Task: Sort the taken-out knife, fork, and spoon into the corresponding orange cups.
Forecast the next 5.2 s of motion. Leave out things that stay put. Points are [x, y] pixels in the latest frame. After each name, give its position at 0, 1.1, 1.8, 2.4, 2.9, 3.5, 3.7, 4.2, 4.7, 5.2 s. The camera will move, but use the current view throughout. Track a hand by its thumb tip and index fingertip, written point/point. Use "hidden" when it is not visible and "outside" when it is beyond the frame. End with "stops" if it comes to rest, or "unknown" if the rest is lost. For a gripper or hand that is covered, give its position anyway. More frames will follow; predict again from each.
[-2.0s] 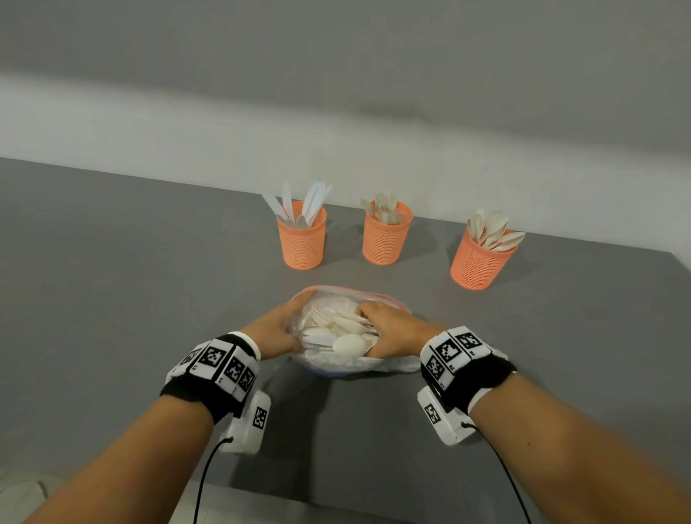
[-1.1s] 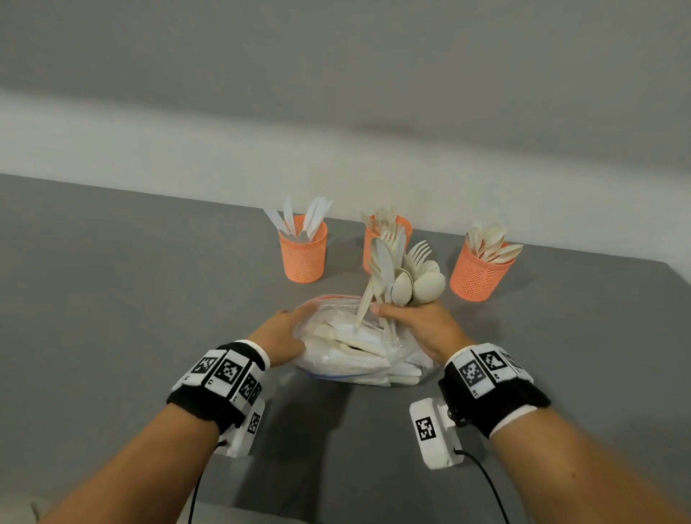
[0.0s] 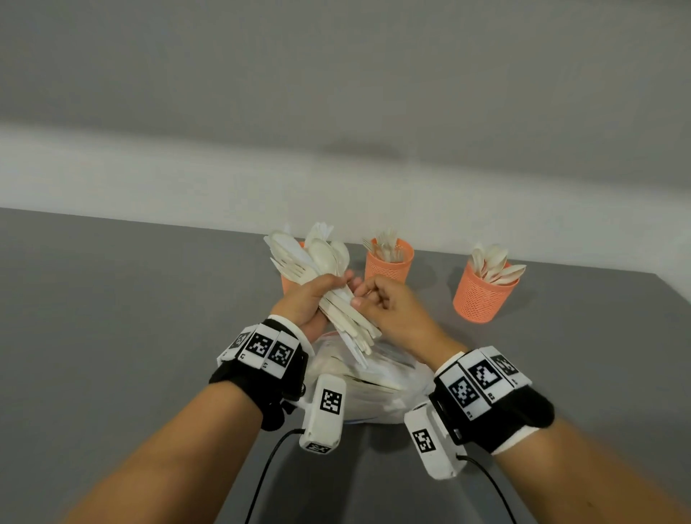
bunch of plastic cutlery: [324, 290] [308, 282] [290, 279] [279, 283] [272, 277] [236, 266] [237, 264] [252, 259] [274, 254] [328, 273]
white plastic knives: hidden [347, 284] [329, 290] [354, 304] [346, 307] [343, 211] [338, 172] [295, 241] hidden hidden
left hand: [349, 280]/[352, 272] [331, 272]/[329, 253] [320, 264]/[323, 258] [307, 269]/[308, 272] [294, 266]/[291, 263] [254, 247]/[253, 250] [265, 258]/[263, 249] [280, 256]/[286, 252] [293, 233]/[307, 241] [341, 246]/[358, 259]
right hand: [350, 300]/[353, 299] [370, 284]/[378, 295] [334, 331]/[334, 308] [370, 317]/[367, 316] [364, 321]/[364, 313] [333, 219]/[336, 240] [324, 181]/[321, 191] [297, 210]/[307, 199] [280, 280]/[288, 269] [333, 278]/[341, 282]

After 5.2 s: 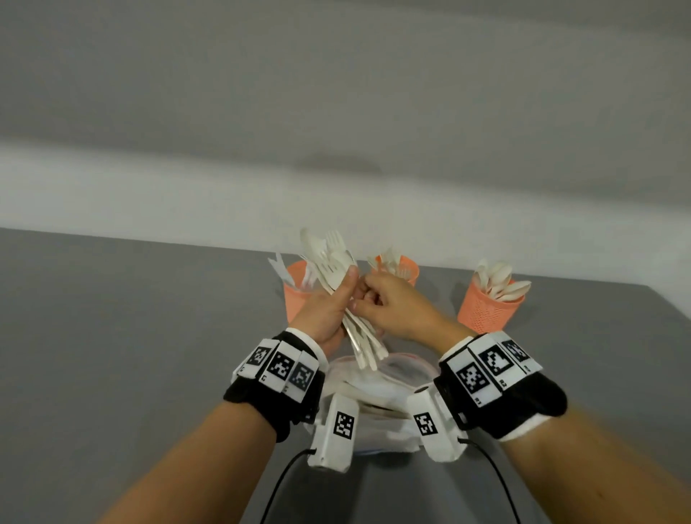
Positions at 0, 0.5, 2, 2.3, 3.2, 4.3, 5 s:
bunch of plastic cutlery: [341, 297] [376, 295] [402, 313] [379, 313] [388, 303] [381, 298] [362, 276]
bunch of cream plastic forks: hidden [423, 279] [487, 229] [522, 219] [455, 299] [424, 288] [465, 200]
left hand: [354, 269]/[372, 282] [398, 284]/[405, 283] [429, 322]/[431, 315] [402, 299]/[400, 309] [392, 292]/[411, 288] [392, 293]/[402, 280] [376, 271]/[385, 265]
right hand: [346, 302]/[357, 307] [391, 308]/[393, 297] [427, 235]/[424, 241] [464, 210]/[458, 216] [406, 299]/[396, 294] [391, 306]/[382, 309] [440, 215]/[438, 206]

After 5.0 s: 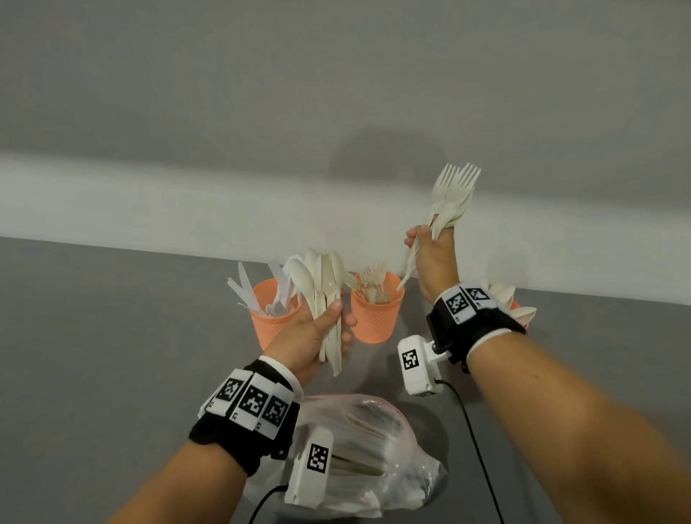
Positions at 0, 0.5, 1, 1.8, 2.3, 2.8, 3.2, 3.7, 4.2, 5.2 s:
clear plastic zip bag: [356, 456] [356, 456] [356, 456] [356, 456] [356, 456] [356, 456] [329, 459] [334, 446] [346, 454] [369, 452]
bunch of plastic cutlery: [323, 305] [332, 298] [340, 297] [441, 304] [478, 307] hidden hidden hidden hidden hidden
bunch of cream plastic forks: [441, 218] [380, 276] [378, 282] hidden hidden hidden hidden hidden hidden hidden
bunch of plastic cutlery: hidden hidden hidden hidden hidden hidden [334, 437] [331, 431] [344, 426] [371, 416]
left hand: [340, 299]/[350, 292] [353, 300]/[356, 296] [370, 307]/[360, 303] unknown
right hand: [426, 230]/[423, 219] [384, 249]/[379, 265] [395, 261]/[391, 263] unknown

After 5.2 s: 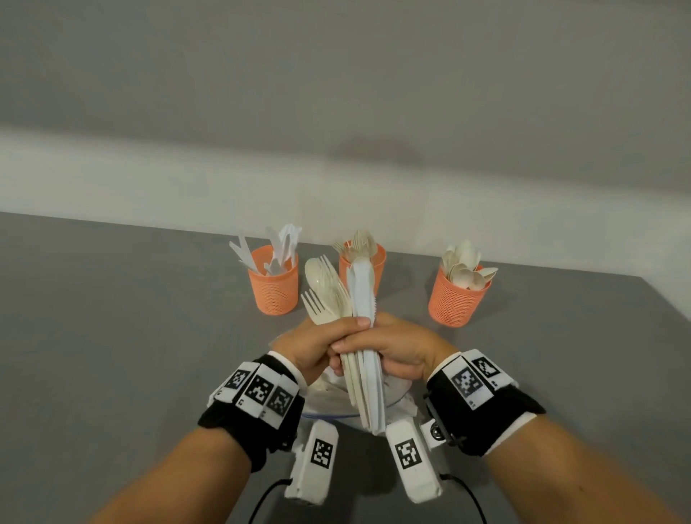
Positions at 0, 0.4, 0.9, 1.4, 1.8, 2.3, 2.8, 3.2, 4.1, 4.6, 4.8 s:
bunch of plastic cutlery: [351, 335] [335, 308] [322, 299] [295, 297] [236, 284] [179, 279] [211, 267] [222, 260] [293, 274] [310, 282] [317, 287]
white plastic knives: [367, 335] [357, 303] [351, 294] [334, 302] [332, 263] [305, 198] [262, 240] [262, 240] hidden hidden hidden
left hand: [374, 321]/[371, 335] [351, 282]/[358, 286] [342, 292]/[337, 276] [323, 287]/[323, 275] [258, 268]/[262, 275] [198, 259]/[203, 265] [227, 248]/[234, 253] [240, 249]/[241, 239] [302, 253]/[319, 258] [332, 266]/[347, 258] [338, 268]/[350, 259]
right hand: [330, 349]/[327, 347] [341, 302]/[331, 299] [341, 292]/[341, 289] [326, 294]/[315, 283] [325, 254]/[323, 257] [307, 203]/[309, 200] [290, 214]/[287, 216] [267, 214]/[263, 209] [296, 277]/[312, 283] [328, 271]/[327, 271] [334, 285]/[330, 270]

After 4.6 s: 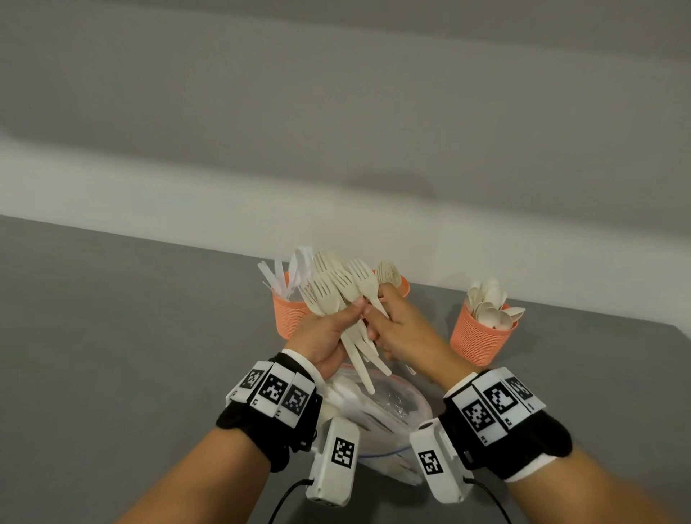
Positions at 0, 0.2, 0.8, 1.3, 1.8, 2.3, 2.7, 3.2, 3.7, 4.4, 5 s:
bunch of plastic cutlery: [340, 313] [347, 318] [346, 318] [351, 315] [359, 306] [374, 305] [345, 296] [328, 275] [332, 273] [399, 271] hidden
bunch of cream plastic forks: [375, 300] [385, 306] [402, 307] [386, 305] [386, 281] [406, 305] [436, 273] [440, 223] [389, 271] hidden hidden
left hand: [363, 299]/[378, 292] [368, 301]/[380, 292] [364, 305]/[373, 312] [363, 293]/[376, 307] [386, 323]/[394, 307] [395, 308]/[399, 305] [355, 286]/[362, 282] [341, 267]/[343, 252] [348, 271]/[343, 249] [402, 306]/[397, 262] unknown
right hand: [358, 303]/[358, 304] [364, 317]/[361, 303] [393, 312]/[383, 307] [386, 320]/[375, 322] [345, 310]/[352, 295] [393, 284]/[381, 282] [439, 251]/[431, 249] [427, 217]/[442, 214] [403, 241]/[403, 238] [381, 252]/[392, 222] unknown

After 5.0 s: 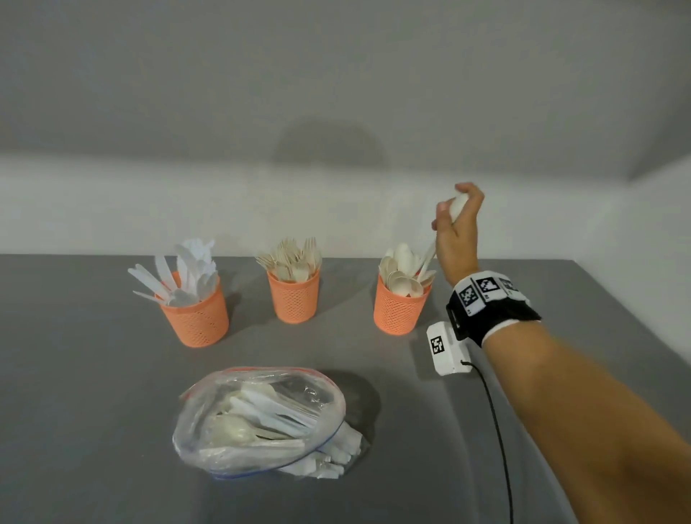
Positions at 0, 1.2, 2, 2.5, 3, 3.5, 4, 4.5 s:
clear plastic zip bag: [268, 422] [268, 422] [262, 426] [261, 424] [269, 407] [247, 437] stops
bunch of plastic cutlery: hidden hidden [264, 408] [268, 411] [294, 350] [271, 316] [252, 345] [216, 334]

